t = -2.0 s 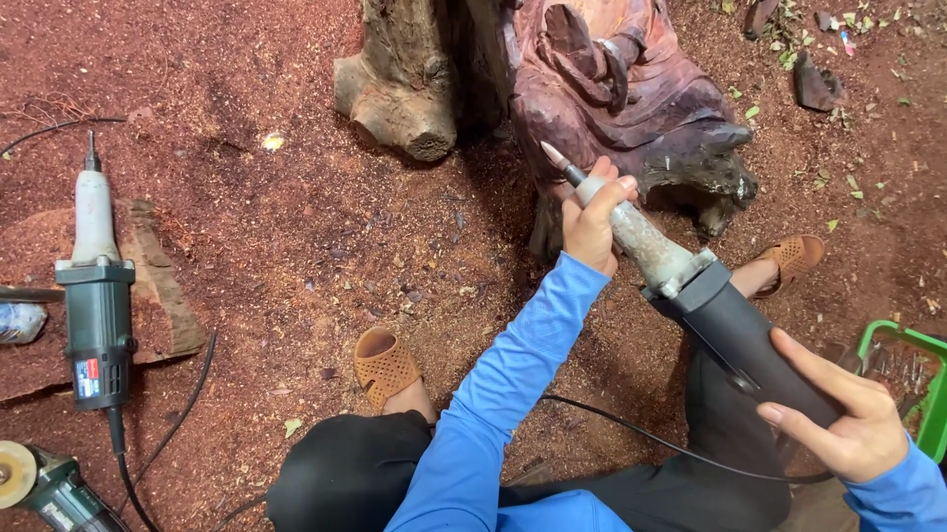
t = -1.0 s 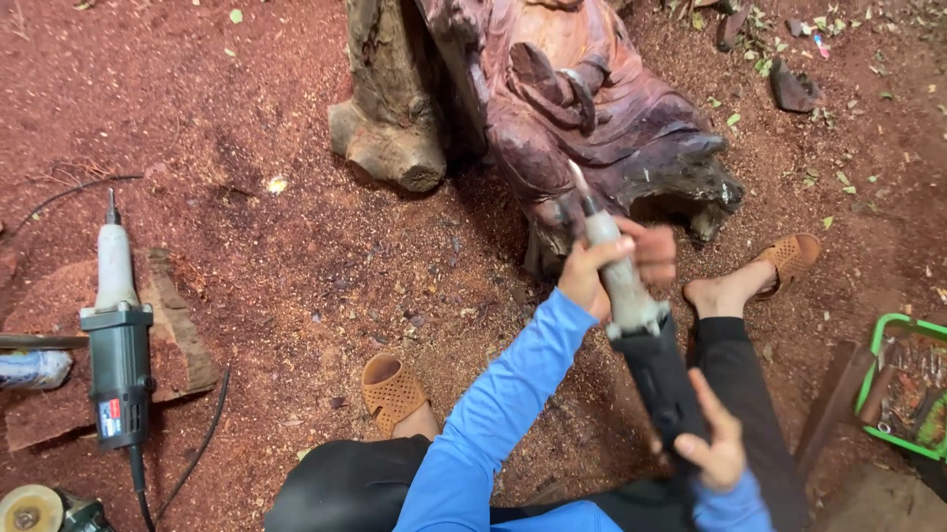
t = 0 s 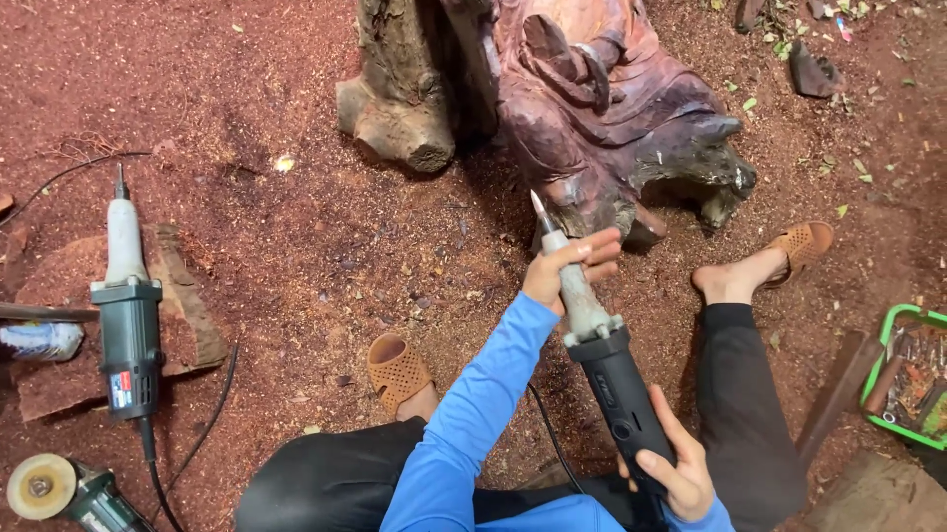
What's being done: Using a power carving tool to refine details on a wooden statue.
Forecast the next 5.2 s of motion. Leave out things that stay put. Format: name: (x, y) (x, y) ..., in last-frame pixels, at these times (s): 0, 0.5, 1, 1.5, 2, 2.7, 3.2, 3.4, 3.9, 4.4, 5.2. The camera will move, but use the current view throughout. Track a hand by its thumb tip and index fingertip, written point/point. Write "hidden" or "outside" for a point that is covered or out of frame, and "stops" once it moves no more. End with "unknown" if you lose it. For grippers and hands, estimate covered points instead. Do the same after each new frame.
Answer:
black and silver rotary carving tool: (604, 358) (575, 337) (609, 344) (652, 409) (660, 401) (708, 313) (683, 322) (692, 317) (718, 311) (731, 306) (735, 299)
left hand: (592, 246)/(610, 235) (569, 230)/(600, 223) (593, 237)/(618, 229) (669, 313)/(674, 309) (670, 299)/(663, 297) (612, 211)/(605, 216) (606, 203)/(607, 207) (615, 202)/(612, 206) (632, 200)/(627, 202) (644, 199)/(636, 198) (647, 196)/(635, 204)
right hand: (642, 452)/(657, 385) (599, 437)/(624, 374) (653, 445)/(663, 377) (684, 493)/(675, 425) (701, 490)/(690, 422) (798, 409)/(777, 330) (760, 438)/(748, 347) (780, 436)/(762, 346) (810, 418)/(791, 336) (826, 411)/(800, 333) (828, 390)/(800, 318)

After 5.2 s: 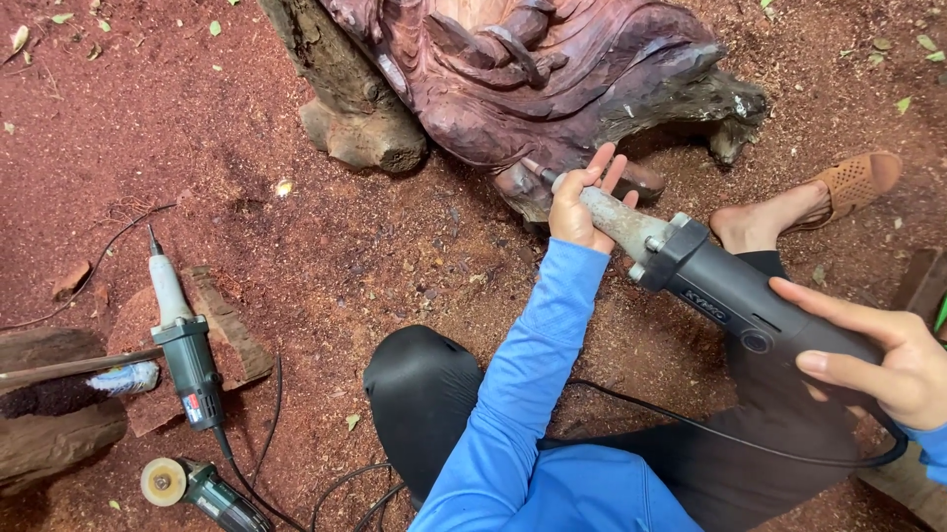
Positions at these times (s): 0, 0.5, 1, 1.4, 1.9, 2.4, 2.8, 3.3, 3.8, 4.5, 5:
black and silver rotary carving tool: (697, 270) (701, 266) (699, 265) (696, 266) (691, 272) (690, 276) (692, 281) (691, 286) (692, 289) (702, 270) (703, 260)
left hand: (596, 172)/(586, 182) (601, 169)/(590, 179) (602, 165)/(594, 166) (600, 171)/(599, 156) (603, 173)/(590, 182) (604, 174)/(603, 170) (609, 178)/(606, 181) (610, 183)/(612, 174) (614, 187)/(615, 168) (612, 173)/(609, 168) (602, 159)/(595, 164)
right hand: (800, 360)/(774, 282) (805, 349)/(778, 274) (801, 348)/(777, 275) (795, 352)/(771, 279) (782, 358)/(763, 288) (780, 364)/(763, 291) (781, 370)/(766, 298) (774, 376)/(759, 304) (775, 375)/(760, 304) (795, 357)/(781, 285) (802, 358)/(787, 278)

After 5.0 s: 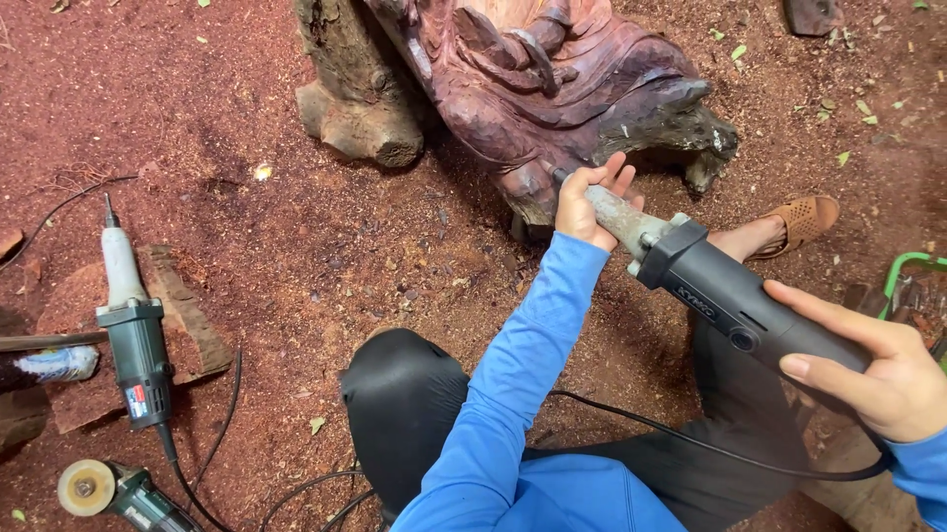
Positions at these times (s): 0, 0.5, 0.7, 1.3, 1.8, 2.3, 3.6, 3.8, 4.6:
black and silver rotary carving tool: (695, 270) (703, 251) (704, 244) (708, 243) (700, 282) (695, 292) (534, 338) (533, 333) (537, 343)
left hand: (604, 172)/(595, 176) (600, 160)/(597, 160) (601, 156)/(600, 156) (602, 157)/(599, 154) (608, 180)/(604, 180) (609, 187)/(603, 191) (533, 234)/(554, 231) (533, 228)/(554, 231) (538, 240)/(557, 229)
right hand: (786, 363)/(774, 290) (811, 335)/(787, 243) (814, 330)/(789, 239) (821, 323)/(790, 233) (788, 374)/(775, 298) (776, 387)/(767, 317) (538, 423)/(538, 371) (534, 416)/(536, 364) (541, 427)/(542, 377)

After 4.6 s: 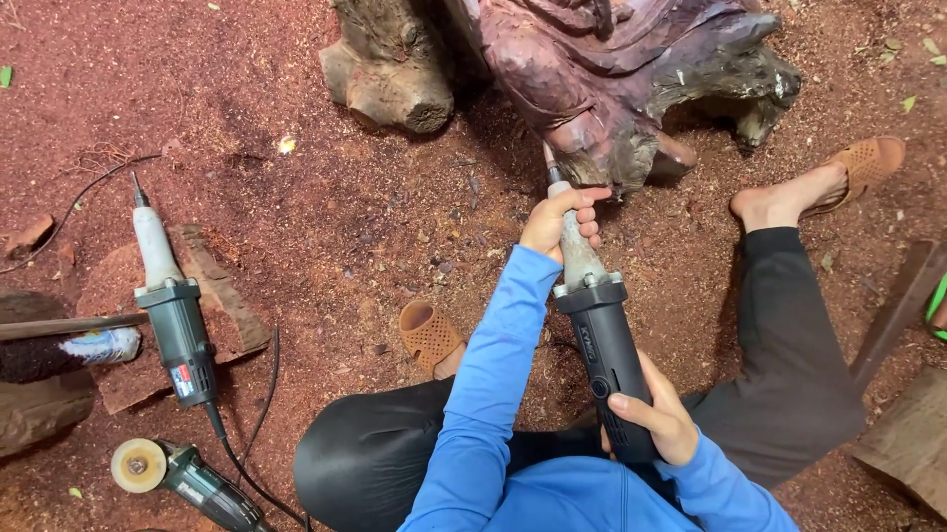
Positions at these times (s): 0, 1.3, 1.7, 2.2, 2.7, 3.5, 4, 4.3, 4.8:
black and silver rotary carving tool: (595, 312) (629, 298) (628, 297) (628, 302) (637, 319) (669, 324) (668, 313) (679, 314) (705, 314)
left hand: (590, 202)/(609, 190) (608, 192)/(620, 194) (605, 195)/(621, 193) (611, 198)/(623, 190) (622, 203)/(635, 200) (611, 191)/(633, 176) (612, 186)/(636, 171) (621, 188)/(641, 173) (636, 188)/(652, 172)
right hand: (609, 398)/(602, 347) (651, 367)/(646, 318) (655, 364)/(645, 327) (653, 372)/(644, 331) (663, 395)/(653, 352) (689, 451)/(754, 389) (685, 436)/(751, 376) (706, 437)/(775, 377) (745, 439)/(820, 372)

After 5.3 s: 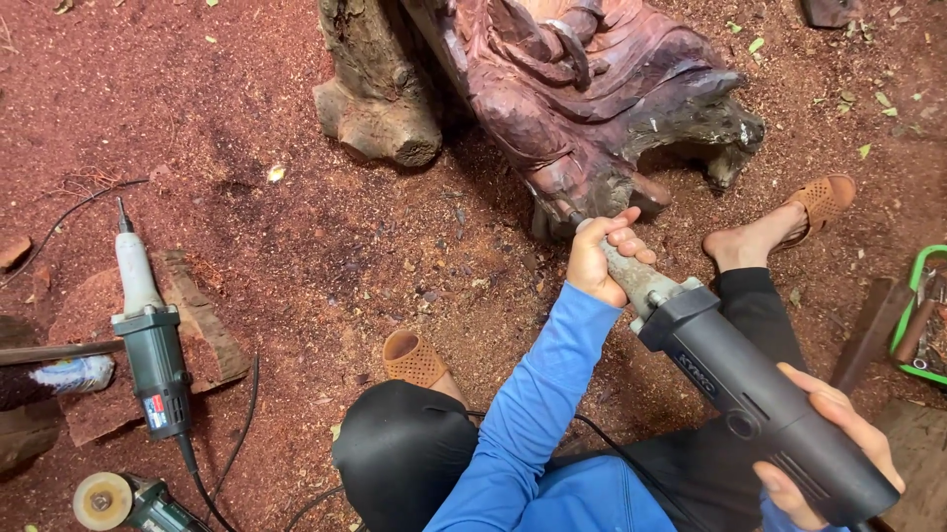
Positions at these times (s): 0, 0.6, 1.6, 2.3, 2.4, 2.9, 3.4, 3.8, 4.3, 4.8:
black and silver rotary carving tool: (701, 343) (711, 342) (714, 343) (722, 341) (720, 342) (721, 339) (721, 336) (719, 336) (723, 333) (723, 326)
left hand: (624, 222)/(636, 209) (629, 221)/(639, 209) (630, 219)/(638, 211) (635, 218)/(642, 208) (634, 219)/(641, 209) (639, 217)/(644, 206) (639, 215)/(646, 203) (640, 213)/(645, 203) (644, 210)/(650, 201) (646, 206)/(651, 197)
right hand: (760, 468)/(817, 395) (775, 466)/(833, 395) (781, 465)/(835, 397) (791, 466)/(844, 392) (787, 465)/(841, 391) (784, 459)/(839, 391) (781, 452)/(839, 386) (785, 450)/(838, 385) (787, 448)/(842, 385) (788, 440)/(843, 379)

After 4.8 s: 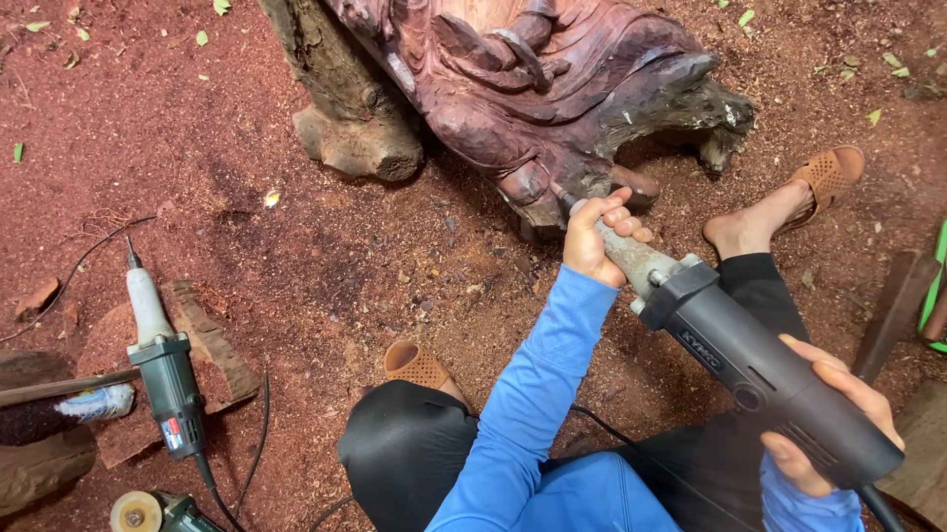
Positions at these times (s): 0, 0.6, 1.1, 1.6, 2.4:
black and silver rotary carving tool: (701, 319) (700, 298) (699, 294) (678, 348) (528, 370)
left hand: (620, 200)/(625, 191) (625, 185)/(629, 174) (624, 187)/(622, 179) (624, 228)/(632, 217) (449, 261)/(457, 245)
right hand: (770, 435)/(825, 367) (773, 414)/(813, 336) (769, 396)/(802, 327) (756, 390)/(692, 398) (642, 490)/(624, 403)

